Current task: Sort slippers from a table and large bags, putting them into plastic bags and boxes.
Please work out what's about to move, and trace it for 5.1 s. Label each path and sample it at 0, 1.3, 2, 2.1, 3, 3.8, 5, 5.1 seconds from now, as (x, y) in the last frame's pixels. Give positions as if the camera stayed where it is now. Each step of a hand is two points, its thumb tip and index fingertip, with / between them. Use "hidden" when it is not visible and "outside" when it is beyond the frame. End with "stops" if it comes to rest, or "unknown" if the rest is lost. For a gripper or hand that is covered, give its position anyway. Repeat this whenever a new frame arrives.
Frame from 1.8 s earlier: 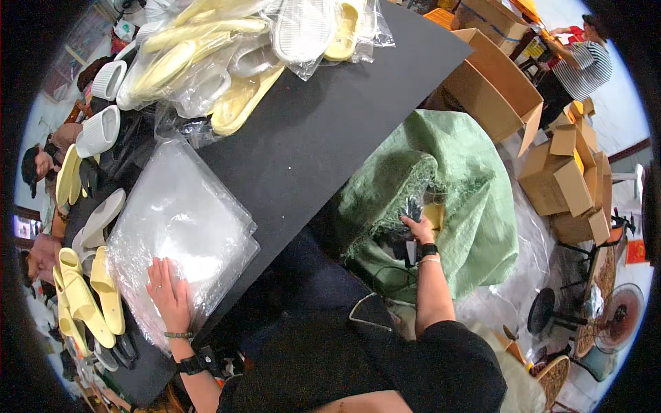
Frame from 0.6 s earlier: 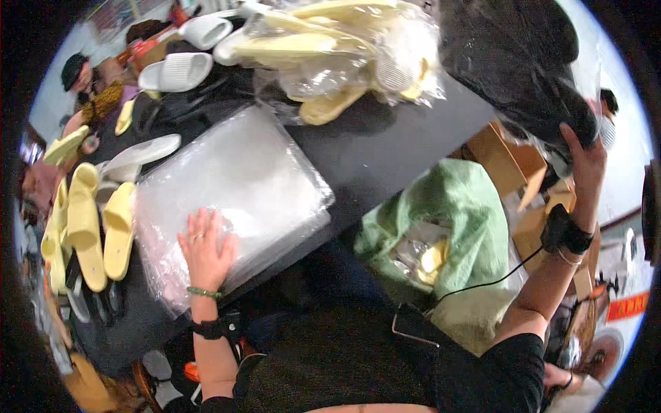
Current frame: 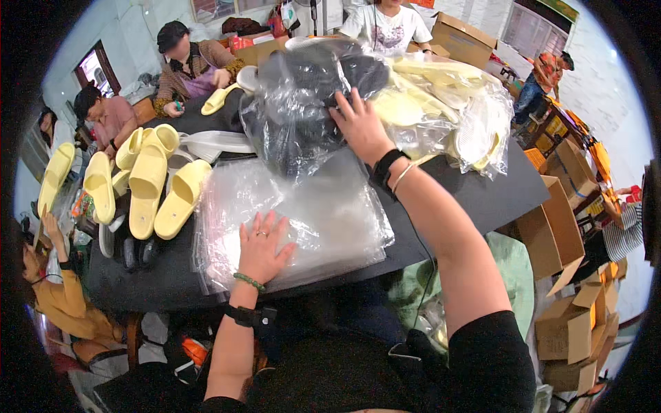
black slippers in clear plastic: (308, 95) (320, 106) stops
green woven sack: (470, 289) (493, 322) (497, 291) (489, 295) (479, 318) (490, 304) (516, 301) (514, 295)
left hand: (292, 246)/(283, 219) (282, 256)/(278, 223) (285, 215)/(273, 205) (320, 210)/(310, 203) (445, 283)/(436, 281) (491, 227)/(479, 243) (505, 228)/(511, 223) (507, 226)/(511, 222)
right hand: (350, 122)/(335, 104) (436, 298)/(430, 289) (430, 312)/(437, 309) (439, 328)/(445, 324) outside (422, 325)/(409, 318) (416, 406)/(423, 399) (415, 412)/(420, 404)

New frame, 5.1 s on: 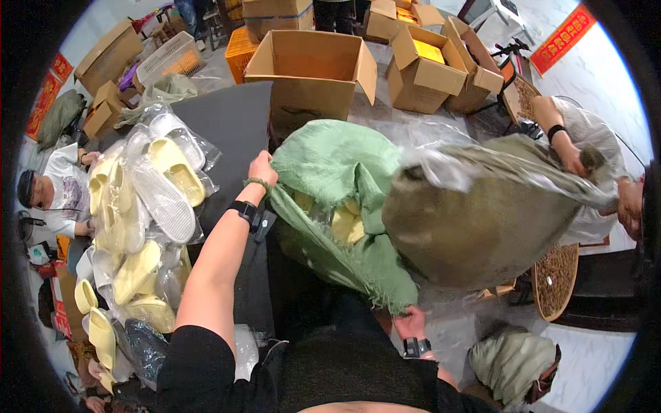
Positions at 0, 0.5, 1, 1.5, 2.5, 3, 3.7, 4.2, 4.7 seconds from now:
green woven sack: (339, 206) (349, 215) (341, 194) (329, 203) (324, 192) (320, 206) (302, 233) (300, 240) (295, 259)
left hand: (272, 171)/(270, 162) (283, 181)/(281, 182) (294, 160)/(287, 151) (289, 133)/(289, 134) (312, 184)/(308, 181) (273, 182)/(270, 181) (269, 210)/(269, 207) (245, 198)/(251, 194) (239, 197)/(244, 195)
right hand: (403, 312)/(400, 303) (398, 310)/(390, 304) (413, 323)/(401, 316) (411, 320)/(400, 314) (415, 311)/(407, 306) (417, 294)/(415, 290) (439, 271)/(444, 260) (426, 278)/(439, 265) (439, 278)/(450, 261)

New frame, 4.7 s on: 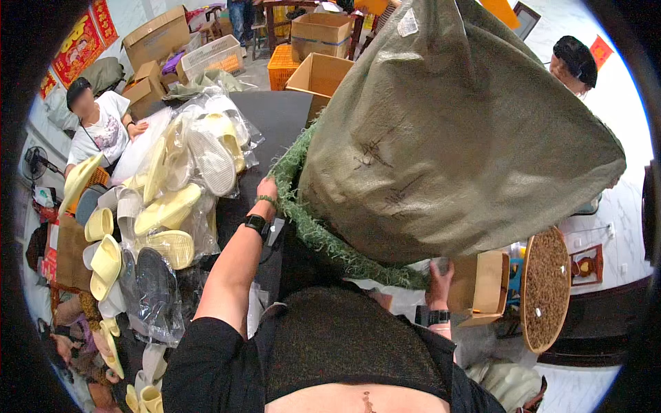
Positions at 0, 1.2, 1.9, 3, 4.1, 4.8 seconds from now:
green woven sack: (310, 232) (312, 233) (315, 224) (311, 228) (374, 203) (371, 197)
left hand: (271, 176)/(275, 177) (278, 185)/(281, 186) (287, 187)/(287, 189) (286, 180)/(287, 182) (285, 178)/(283, 185) (276, 173)/(274, 177)
right hand: (430, 266)/(440, 256) (412, 281)/(407, 279) (432, 284)/(424, 280) (428, 280)/(436, 270) (425, 274)/(427, 269) (439, 254)/(432, 249)

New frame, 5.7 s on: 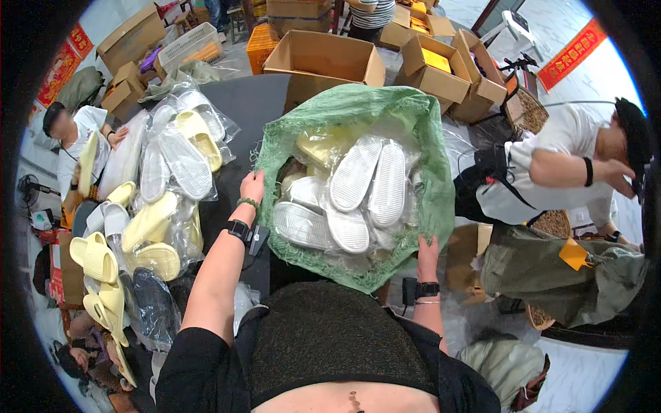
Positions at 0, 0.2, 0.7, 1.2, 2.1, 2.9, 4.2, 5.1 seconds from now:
green woven sack: (353, 186) (353, 185) (338, 176) stops
stack of clear plastic bags: (245, 304) (245, 304) (245, 304) (245, 304) (217, 341) (230, 335) (232, 349) (236, 327)
left hand: (261, 170)/(257, 177) (266, 176)/(258, 176) (268, 215)/(246, 199) (255, 242)/(238, 229) (241, 340)/(230, 335) (272, 376)/(238, 369) (265, 321)/(258, 316) (264, 333)/(242, 326)
right hand: (419, 235)/(430, 231) (424, 248)/(439, 241) (335, 248)/(348, 200) (317, 228)/(321, 177) (333, 218)/(334, 173) (248, 308)/(257, 298) (244, 314)/(225, 321) (169, 294)/(172, 296)

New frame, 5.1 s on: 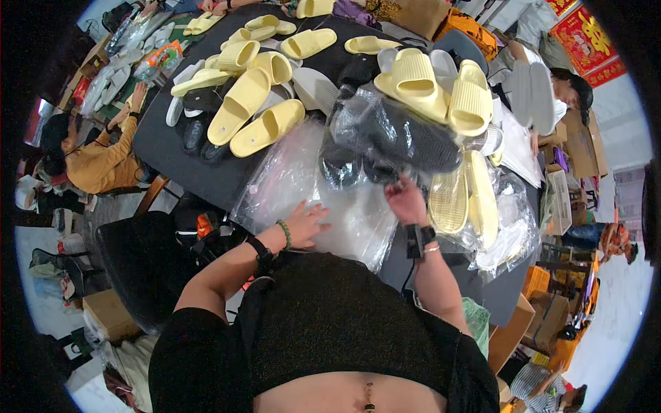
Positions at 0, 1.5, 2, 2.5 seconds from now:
black slippers in clear plastic: (401, 134) (389, 139) (377, 139) (335, 172)
stack of clear plastic bags: (320, 201) (332, 195) stops
left hand: (313, 248)/(328, 226) (317, 217)/(323, 205) (310, 203)/(313, 193) (265, 170)/(290, 165)
right hand: (402, 174)/(398, 176) (442, 166)/(429, 161) (422, 167)/(418, 161) (400, 220)/(400, 217)

